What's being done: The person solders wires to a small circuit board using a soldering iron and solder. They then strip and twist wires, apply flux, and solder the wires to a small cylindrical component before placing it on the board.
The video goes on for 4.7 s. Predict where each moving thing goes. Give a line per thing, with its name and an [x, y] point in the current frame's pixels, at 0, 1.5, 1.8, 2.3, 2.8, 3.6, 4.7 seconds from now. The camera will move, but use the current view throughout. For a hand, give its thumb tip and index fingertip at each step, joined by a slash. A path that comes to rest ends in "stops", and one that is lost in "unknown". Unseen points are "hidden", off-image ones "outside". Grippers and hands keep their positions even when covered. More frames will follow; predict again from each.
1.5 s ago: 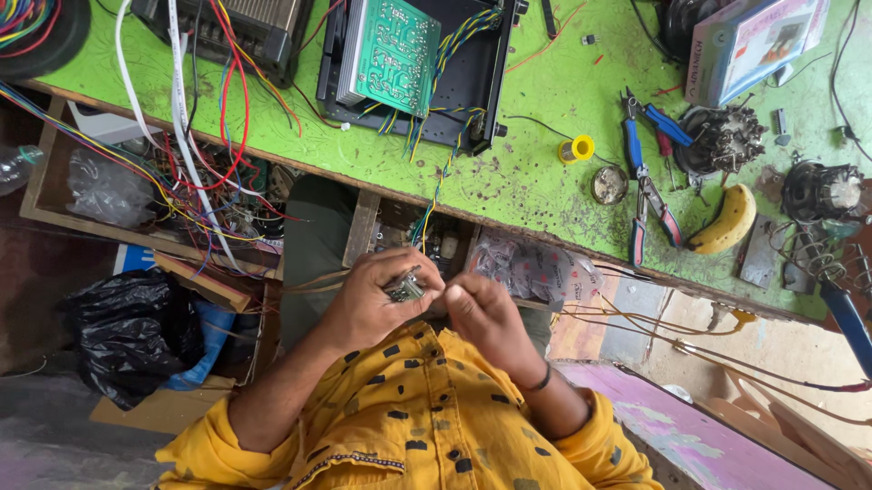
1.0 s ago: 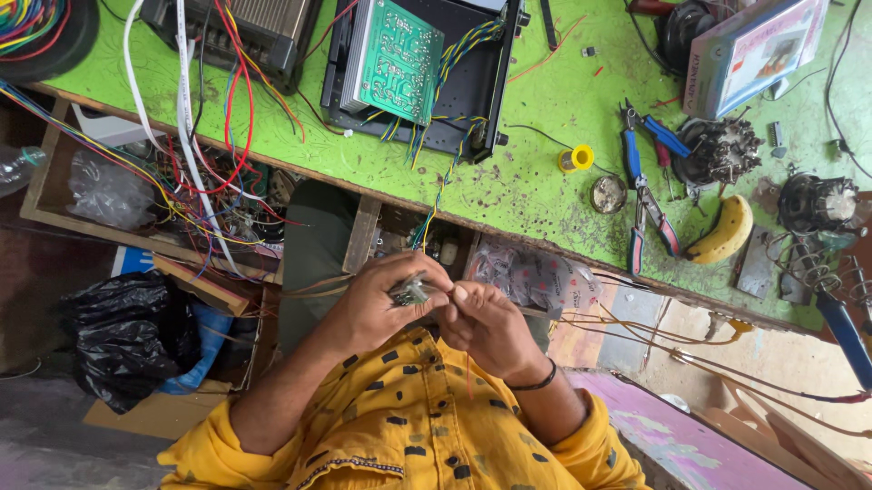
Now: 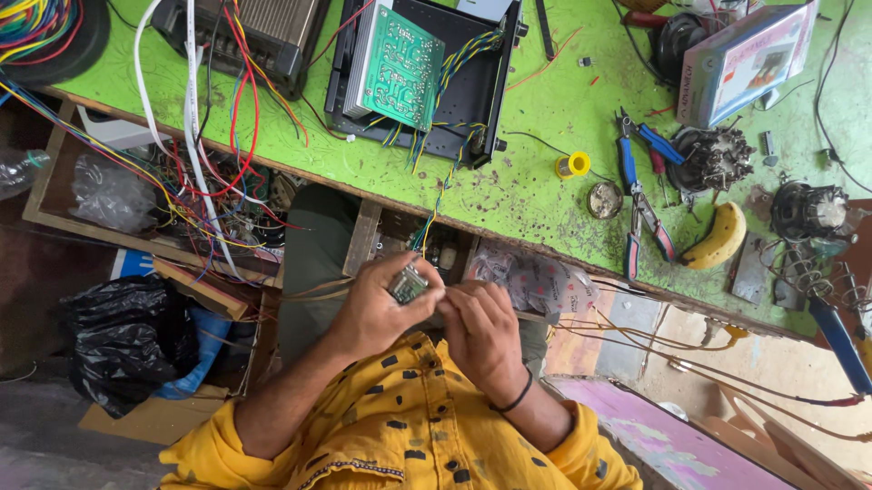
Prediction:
small circuit board with twisted red leads: [407, 284] [402, 282] [406, 294] [406, 288] [410, 287] [418, 289] [433, 301]
left hand: [439, 294]/[433, 286] [441, 294]/[436, 286] [446, 300]/[441, 291] [445, 297]/[439, 288] [449, 298]/[442, 286] [448, 296]/[442, 284] [456, 310]/[463, 274]

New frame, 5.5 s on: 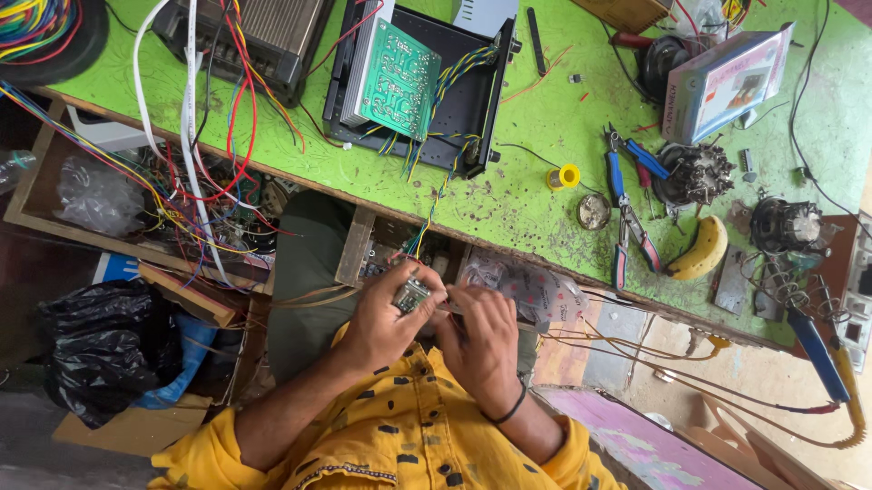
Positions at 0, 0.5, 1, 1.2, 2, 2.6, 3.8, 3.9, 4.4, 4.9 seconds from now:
small circuit board with twisted red leads: [411, 295] [413, 293] [421, 303] [421, 304] [425, 302] [340, 207] [604, 178] [566, 158] [529, 103] [529, 97]
left hand: [441, 295]/[434, 289] [445, 296]/[437, 283] [440, 307]/[442, 286] [446, 304]/[445, 291] [449, 309]/[444, 286] [371, 230]/[366, 226] [529, 115]/[519, 69] [519, 99]/[502, 45] [500, 20]/[500, 55] [497, 64]/[490, 45]
right hand: [452, 312]/[447, 310] [460, 309]/[453, 308] [459, 306]/[443, 312] [457, 306]/[447, 315] [462, 298]/[449, 316] [537, 284]/[539, 278] [572, 160]/[615, 156] [535, 142]/[574, 132] [510, 113]/[511, 85] [504, 112]/[520, 77]

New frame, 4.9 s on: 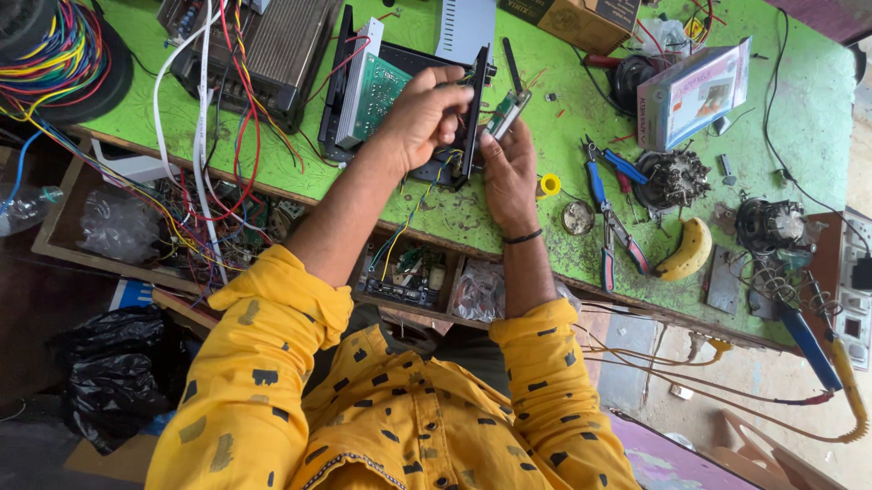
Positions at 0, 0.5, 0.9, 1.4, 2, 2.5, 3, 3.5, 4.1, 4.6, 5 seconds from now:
small circuit board with twisted red leads: [507, 114] [487, 117] [476, 122] [468, 128] [468, 117] [454, 128] [448, 124] [450, 122] [452, 122] [450, 140] [444, 143]
left hand: [475, 86]/[468, 71] [438, 124]/[440, 117] [399, 120]/[408, 132] [362, 100]/[353, 83] [389, 53]/[394, 50] [381, 44]/[385, 38] [370, 16]/[373, 7] [408, 31]/[404, 12] [416, 39]/[412, 27] [390, 88]/[383, 79] [347, 143]/[340, 125]
right hand: [484, 129]/[498, 98] [478, 140]/[498, 109] [469, 136]/[484, 115] [442, 150]/[480, 124] [425, 167]/[460, 138] [459, 152]/[471, 123] [432, 165]/[459, 130] [431, 172]/[457, 134] [433, 170]/[454, 144] [446, 154]/[451, 131] [451, 138]/[466, 116]

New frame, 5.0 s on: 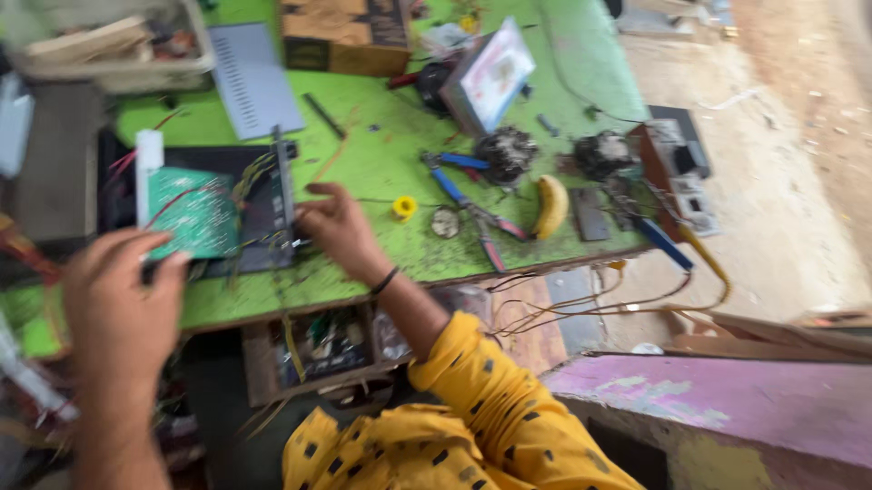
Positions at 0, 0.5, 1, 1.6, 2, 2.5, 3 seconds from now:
small circuit board with twisted red leads: [292, 211] [309, 184] [390, 130] [348, 262] [349, 240] stops
left hand: [182, 259]/[166, 246] [256, 287]/[244, 262] [194, 379]/[182, 356] [237, 362]/[230, 348] [330, 367]/[322, 357] [223, 419]/[214, 444] outside
right hand: [294, 205]/[302, 178] [315, 198]/[322, 173] [418, 145]/[417, 140] [376, 257]/[360, 244] [388, 261]/[384, 248] [421, 260]/[413, 256] [426, 248]/[420, 250]

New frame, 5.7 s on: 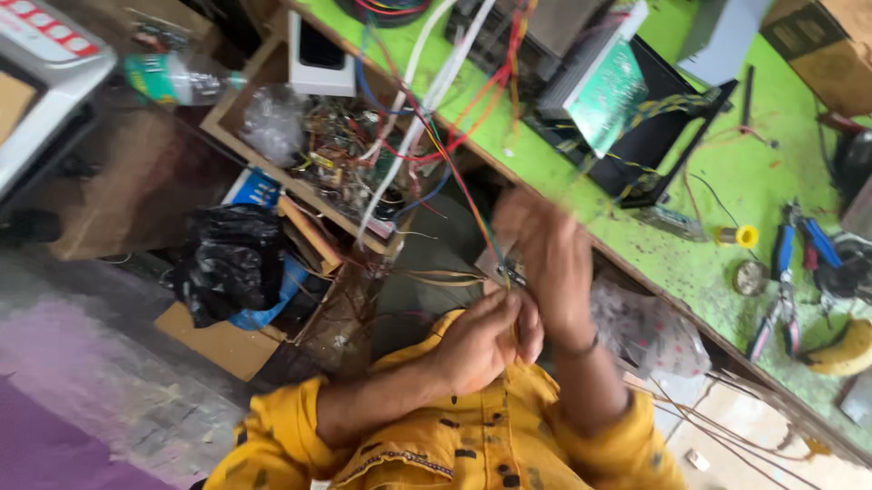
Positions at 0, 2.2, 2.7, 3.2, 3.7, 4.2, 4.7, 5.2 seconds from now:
bunch of multicoloured wires: [484, 231] [452, 279] [500, 296] [574, 289] [622, 308] [604, 241] [583, 261] [552, 274]
black spool of multicoloured wire: [384, 8] hidden hidden hidden [453, 36] stops
right hand: [571, 190]/[529, 185] [487, 341]/[488, 342] [561, 370]/[549, 379] [645, 359]/[622, 353] [821, 451]/[788, 411] [707, 309]/[701, 299] [595, 307]/[645, 262] [569, 300]/[561, 297]

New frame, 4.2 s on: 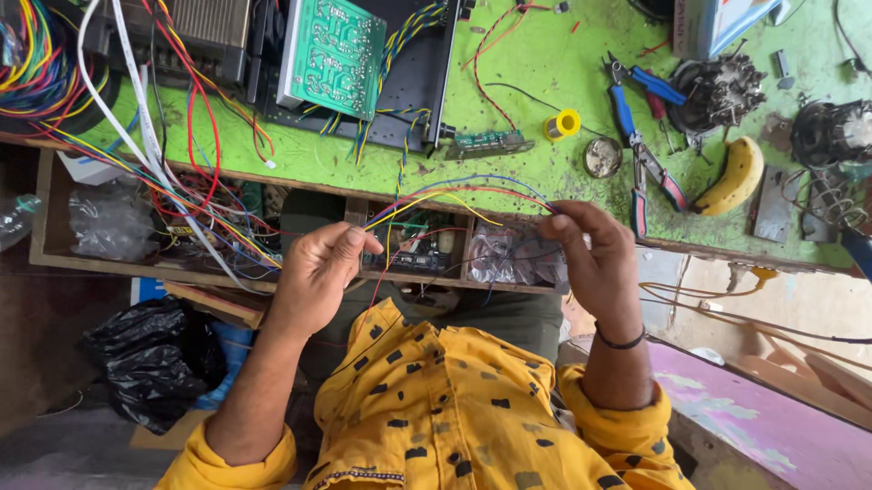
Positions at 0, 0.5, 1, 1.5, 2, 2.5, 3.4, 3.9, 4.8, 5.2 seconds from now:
bunch of multicoloured wires: [443, 192] [433, 221] [416, 245] [351, 237] [375, 249] [339, 248] [361, 308] [344, 280] [386, 286] [407, 273]
left hand: [360, 235]/[376, 256] [377, 250]/[386, 274] [375, 257]/[372, 274] [297, 241]/[298, 239] [294, 299]/[290, 292] [225, 299]/[220, 290] [320, 221]/[350, 179] [174, 324]/[201, 319] [381, 269]/[380, 266] [416, 284]/[411, 280]
right hand: [560, 215]/[555, 205] [432, 275]/[461, 206] [429, 269]/[424, 268] [477, 273]/[470, 271] [478, 261]/[462, 255] [497, 223]/[461, 240] [402, 361]/[423, 363] [472, 295]/[433, 290] [411, 302]/[406, 277] [433, 274]/[430, 271]

